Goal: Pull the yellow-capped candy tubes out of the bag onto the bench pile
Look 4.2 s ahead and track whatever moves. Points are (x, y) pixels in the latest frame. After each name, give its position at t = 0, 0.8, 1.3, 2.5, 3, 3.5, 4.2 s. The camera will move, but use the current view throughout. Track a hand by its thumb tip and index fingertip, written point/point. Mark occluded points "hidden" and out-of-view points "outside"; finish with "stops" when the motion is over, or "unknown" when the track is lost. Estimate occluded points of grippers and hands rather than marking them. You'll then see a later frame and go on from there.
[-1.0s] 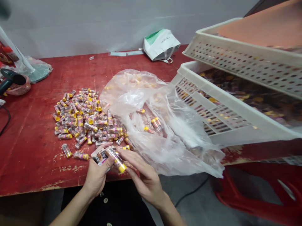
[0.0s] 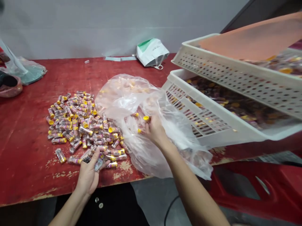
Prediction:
stack of printed label sleeves: (94, 159) (94, 163) (96, 162) (89, 152) (95, 159) (94, 159) (98, 160)
yellow-capped candy tube: (147, 122) (130, 157) (127, 160) hidden hidden hidden hidden
yellow-capped candy tube: hidden hidden hidden hidden (115, 159) (120, 155) (127, 157)
left hand: (101, 148)/(100, 148) (100, 150)/(97, 147) (103, 152)/(103, 153) (93, 143)/(93, 139) (103, 150)/(100, 147) (103, 149)/(98, 147) (105, 151)/(102, 150)
right hand: (143, 126)/(140, 122) (131, 160)/(129, 148) (126, 165)/(137, 157) unknown

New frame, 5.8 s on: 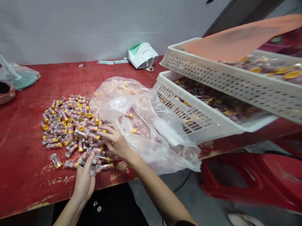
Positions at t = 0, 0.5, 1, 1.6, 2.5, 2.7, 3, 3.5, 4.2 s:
stack of printed label sleeves: (89, 161) (87, 162) (87, 162) (86, 165) (89, 164) (90, 166) (91, 166) (91, 163) (79, 165)
yellow-capped candy tube: (137, 132) (136, 135) (104, 153) (112, 159) (106, 166) (102, 161) (101, 160) (100, 155) hidden
left hand: (96, 153)/(95, 152) (96, 150)/(91, 150) (96, 153)/(92, 153) (92, 151)/(91, 153) (102, 159)/(100, 161) (106, 164)/(103, 165) (106, 163)/(103, 165) (105, 159)/(102, 160) (85, 154)/(85, 149)
right hand: (108, 134)/(99, 131) (127, 138)/(128, 133) (99, 155)/(101, 148) (113, 161)/(113, 149) (113, 171)/(107, 160) (111, 166)/(107, 162) (110, 163)/(108, 162) (108, 158)/(106, 157) (119, 122)/(114, 122)

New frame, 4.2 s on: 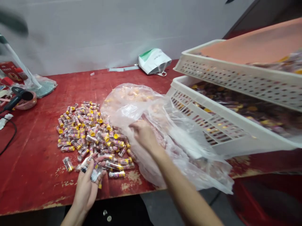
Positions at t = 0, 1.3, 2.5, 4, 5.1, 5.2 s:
stack of printed label sleeves: (91, 169) (98, 170) (97, 172) (107, 169) (96, 166) (99, 165)
yellow-capped candy tube: hidden (121, 177) (124, 174) (120, 170) hidden hidden
left hand: (97, 159)/(96, 154) (100, 156)/(100, 154) (103, 159)/(101, 160) (120, 167)/(118, 163) (99, 158)/(100, 154) (102, 155)/(103, 151)
right hand: (130, 128)/(124, 128) (126, 178)/(122, 168) (128, 165)/(121, 165) (130, 174)/(128, 171) unknown

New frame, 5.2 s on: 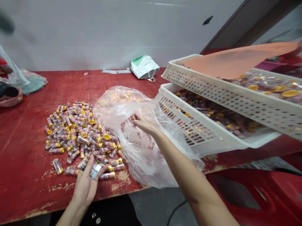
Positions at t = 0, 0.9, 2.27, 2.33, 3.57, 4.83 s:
stack of printed label sleeves: (91, 167) (92, 172) (118, 174) (118, 172) (101, 171) (94, 168)
yellow-capped candy tube: hidden (122, 165) (139, 167) (152, 174) (123, 182) (110, 128)
left hand: (94, 157)/(95, 153) (93, 157)/(94, 157) (137, 159)/(140, 158) (131, 160)/(132, 158) (113, 167)/(108, 160) (100, 158)/(98, 152)
right hand: (126, 118)/(127, 118) (122, 166)/(117, 157) (140, 174)/(137, 170) (148, 176)/(142, 167) (136, 193)/(129, 188) (115, 128)/(111, 124)

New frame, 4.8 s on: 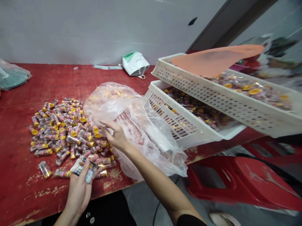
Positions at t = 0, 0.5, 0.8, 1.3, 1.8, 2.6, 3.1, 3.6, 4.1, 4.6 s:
stack of printed label sleeves: (84, 169) (87, 170) (89, 171) (92, 172) (80, 173) (79, 180) (82, 181) (77, 178) (81, 168) (78, 167)
handful of yellow-capped candy tubes: hidden (131, 103) (136, 113) (131, 118) (123, 128) stops
yellow-capped candy tube: hidden hidden hidden hidden (129, 121) (107, 170) (107, 175) (95, 181) (93, 164) hidden
right hand: (106, 126)/(101, 122) (124, 104)/(127, 101) (131, 109)/(132, 107) (126, 119)/(127, 115) (121, 126)/(120, 123) (105, 169)/(107, 163) (108, 179)/(112, 169) (107, 186)/(98, 173) (104, 167)/(99, 164) (117, 117)/(116, 117)

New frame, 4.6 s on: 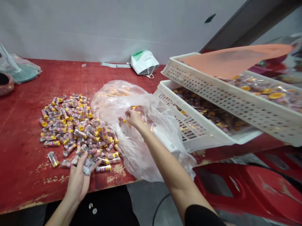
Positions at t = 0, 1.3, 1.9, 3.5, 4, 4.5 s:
stack of printed label sleeves: (85, 159) (86, 163) (86, 162) (82, 163) (83, 165) (82, 165)
yellow-capped candy tube: hidden hidden hidden (129, 118) (102, 159) (109, 165)
left hand: (88, 153)/(88, 150) (92, 154)/(86, 148) (95, 157)/(89, 149) (87, 152)/(85, 151) (91, 153)/(87, 148) (88, 152)/(84, 151)
right hand: (123, 115)/(122, 115) (112, 169)/(110, 161) (114, 173)/(110, 164) (132, 121)/(130, 116) (97, 161)/(98, 165) (112, 167)/(110, 160)

